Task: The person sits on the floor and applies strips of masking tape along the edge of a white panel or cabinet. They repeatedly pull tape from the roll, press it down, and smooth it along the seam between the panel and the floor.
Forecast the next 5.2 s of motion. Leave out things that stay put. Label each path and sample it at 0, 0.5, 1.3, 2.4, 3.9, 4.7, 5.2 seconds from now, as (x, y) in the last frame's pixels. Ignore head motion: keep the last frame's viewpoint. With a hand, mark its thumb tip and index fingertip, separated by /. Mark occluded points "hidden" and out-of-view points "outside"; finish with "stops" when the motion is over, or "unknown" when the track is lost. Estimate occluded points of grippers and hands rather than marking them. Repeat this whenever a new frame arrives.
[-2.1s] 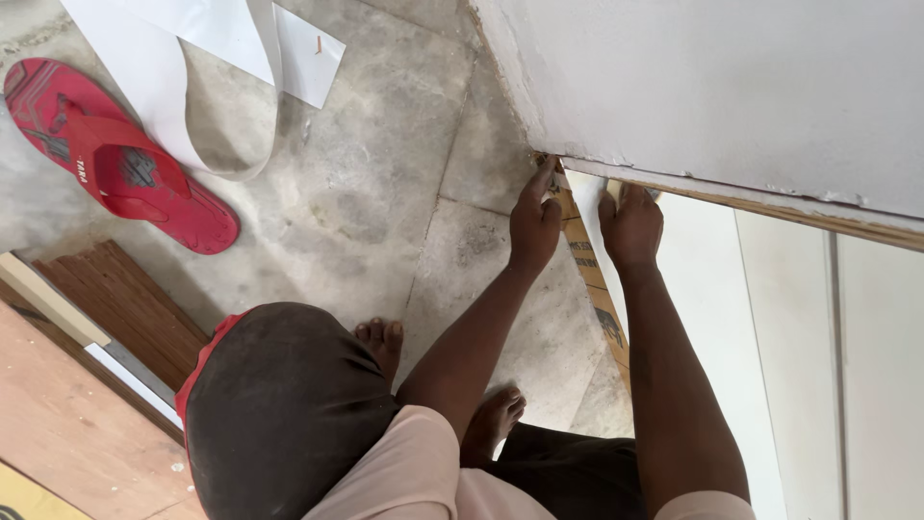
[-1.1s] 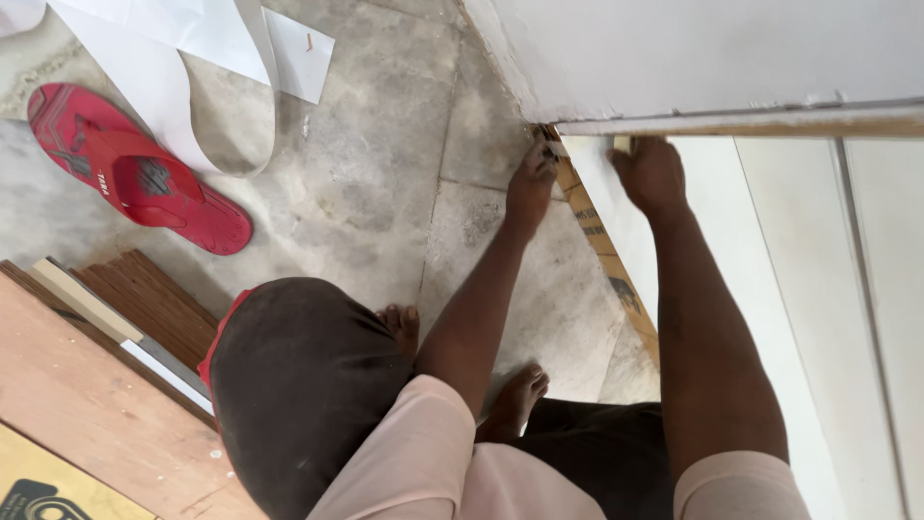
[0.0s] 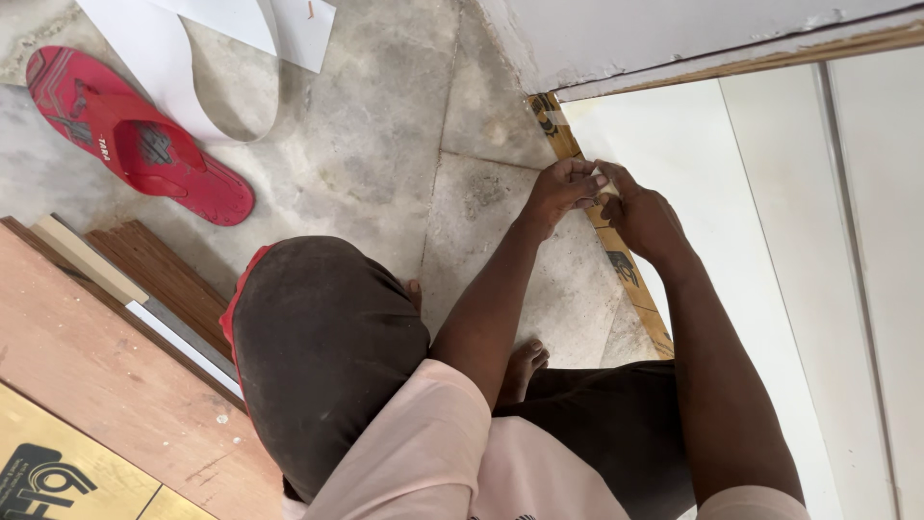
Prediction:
roll of masking tape: (608, 188) (598, 164) (619, 120) (630, 112) (750, 166) (679, 135) (737, 178)
left hand: (602, 176)/(597, 169) (574, 156)/(569, 162) (564, 146)/(566, 153) (561, 141)/(568, 165) (615, 131)/(559, 148) (555, 138)/(559, 154) (558, 157)/(559, 170)
right hand: (604, 203)/(606, 165) (596, 180)/(606, 134) (591, 152)/(606, 137) (605, 136)/(614, 117) (769, 132)/(779, 135) (594, 131)/(675, 120) (703, 183)/(742, 161)

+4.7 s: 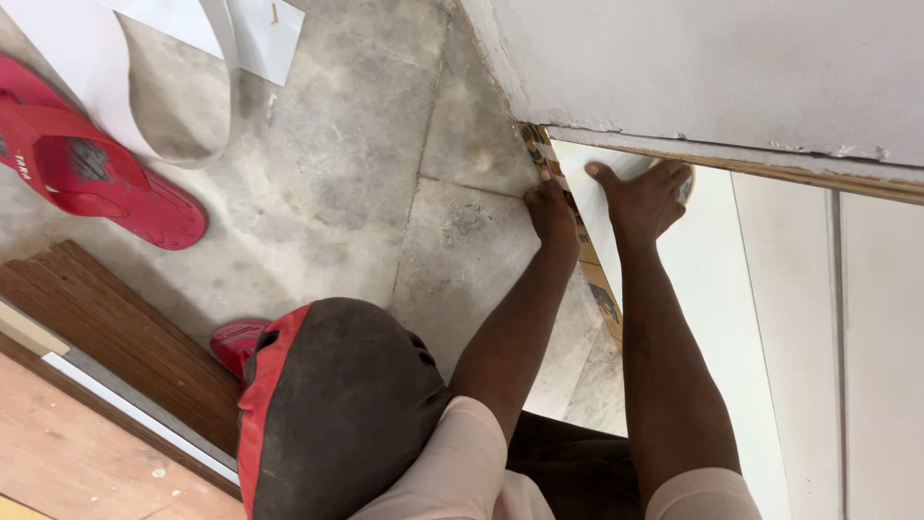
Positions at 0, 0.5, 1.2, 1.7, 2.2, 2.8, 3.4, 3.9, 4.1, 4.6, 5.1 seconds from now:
roll of masking tape: (676, 182) (731, 236) (835, 387) (827, 390) (709, 333) (630, 287) (637, 251) (630, 212) (628, 207) (646, 202) (639, 192)
left hand: (545, 171)/(549, 184) (547, 193)/(547, 203) (577, 231)/(586, 203) (651, 360)/(661, 329) (590, 264)/(591, 279) (624, 277)/(617, 266) (557, 217)/(556, 221) (558, 207)/(560, 208) (558, 204)/(560, 207) (558, 201)/(560, 213) (583, 205)/(557, 205)
right hand: (586, 168)/(672, 165) (696, 237)/(739, 219) (818, 374)/(859, 378) (826, 377)/(856, 377) (710, 323)/(709, 302) (627, 301)/(624, 276) (619, 258)/(645, 245) (603, 239)/(614, 227) (602, 234)/(614, 227) (619, 220)/(619, 205) (628, 197)/(639, 189)

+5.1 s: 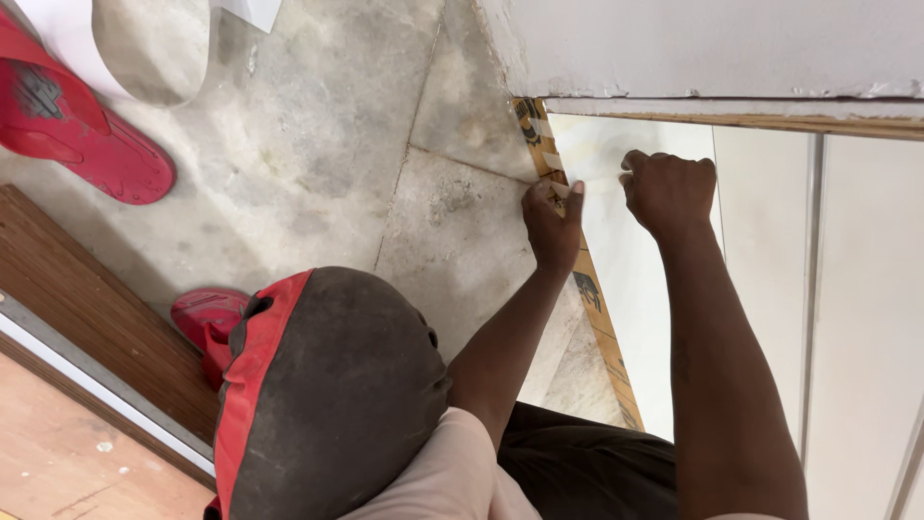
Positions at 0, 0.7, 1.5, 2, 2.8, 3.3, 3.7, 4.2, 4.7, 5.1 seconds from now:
roll of masking tape: (635, 173) (619, 165) (721, 288) (690, 289) (680, 278) (673, 273) (679, 280) (685, 287) stops
left hand: (579, 184)/(551, 185) (601, 177)/(546, 179) (617, 181)/(544, 181) (607, 214)/(556, 190) (555, 162)/(535, 117) (546, 169)/(532, 115) (544, 155)/(535, 102) (554, 150)/(542, 109) (550, 158)/(531, 120) (550, 157)/(539, 107)
right hand: (625, 178)/(636, 170) (608, 169)/(628, 175) (727, 265)/(744, 263) (706, 270)/(716, 262) (689, 265)/(702, 254) (681, 258)/(693, 248) (683, 264)/(697, 254) (690, 272)/(701, 261) (700, 269)/(714, 257) (693, 272)/(705, 261)

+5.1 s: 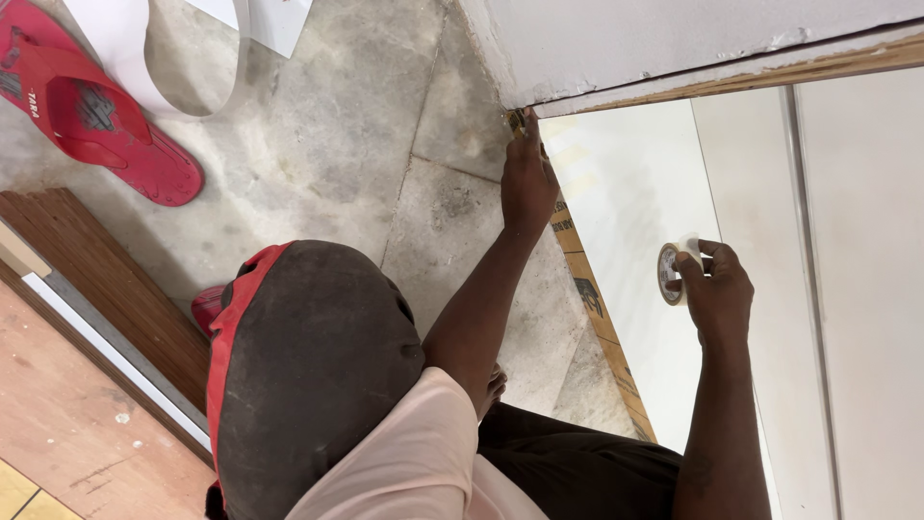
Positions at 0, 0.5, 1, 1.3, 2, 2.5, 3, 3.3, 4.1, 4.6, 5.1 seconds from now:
roll of masking tape: (679, 273) (679, 277) (682, 282) (687, 283) (692, 290) (676, 277) (671, 271) (664, 270) (674, 273) (679, 274) (683, 272)
left hand: (543, 158)/(528, 110) (533, 144)/(504, 102) (538, 161)/(528, 118) (531, 169)/(531, 123) (517, 142)/(496, 117) (512, 150)/(498, 110) (519, 145)/(492, 112) (521, 142)/(496, 109) (528, 118)/(526, 122) (530, 113)/(527, 120) (532, 112)/(528, 118)
right hand: (682, 257)/(695, 248) (682, 260)/(696, 251) (683, 266)/(698, 257) (690, 268)/(704, 258) (696, 274)/(711, 264) (676, 262)/(691, 252) (670, 256)/(685, 246) (664, 255)/(680, 248) (674, 259)/(688, 250) (677, 260)/(694, 251) (682, 256)/(699, 247)

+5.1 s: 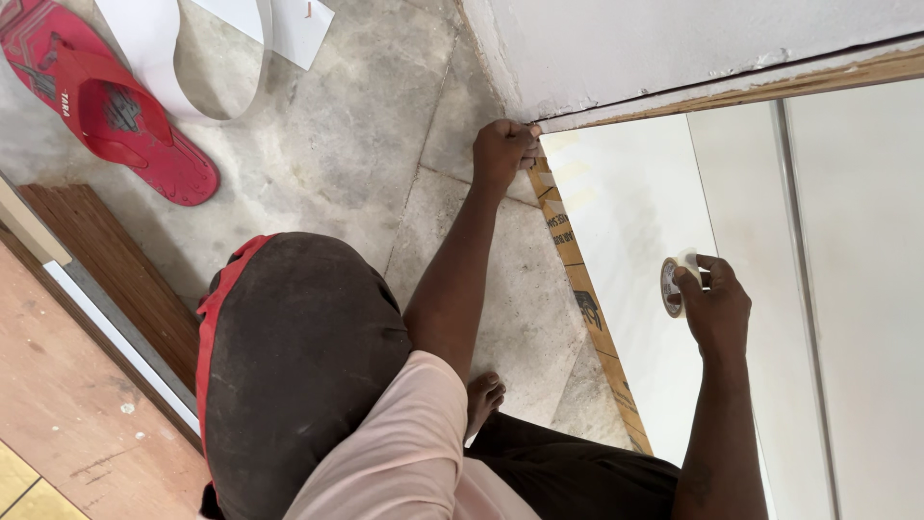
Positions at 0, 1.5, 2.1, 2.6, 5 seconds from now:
roll of masking tape: (680, 286) (713, 297) (768, 331) (749, 330) (673, 389)
left hand: (536, 130)/(532, 136) (548, 219)/(566, 234) (577, 255)/(581, 286) (679, 316)/(677, 309) (698, 423)/(690, 374)
right hand: (678, 270)/(695, 262) (712, 275)/(733, 268) (792, 320)/(803, 313) (779, 306)/(772, 315) (692, 443)/(702, 433)

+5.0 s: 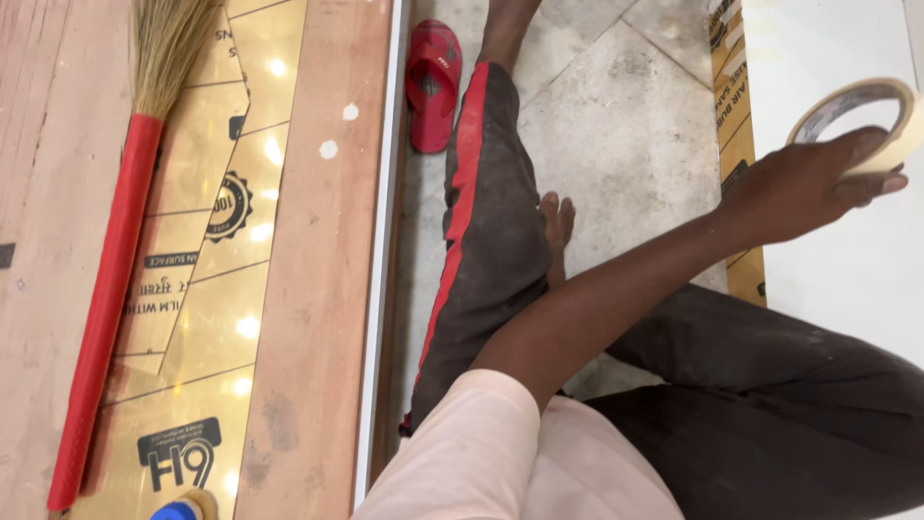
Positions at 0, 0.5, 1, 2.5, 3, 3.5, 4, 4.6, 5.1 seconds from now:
roll of masking tape: (858, 139) (863, 60) (796, 47) (858, 205) stops
left hand: (889, 182)/(887, 136) outside/(917, 49) (807, 57)/(802, 39) (740, 40)/(732, 28) (769, 128)/(751, 112) (755, 68)/(747, 53) (775, 184)/(754, 163) (757, 103)/(727, 104) (803, 258)/(748, 255)

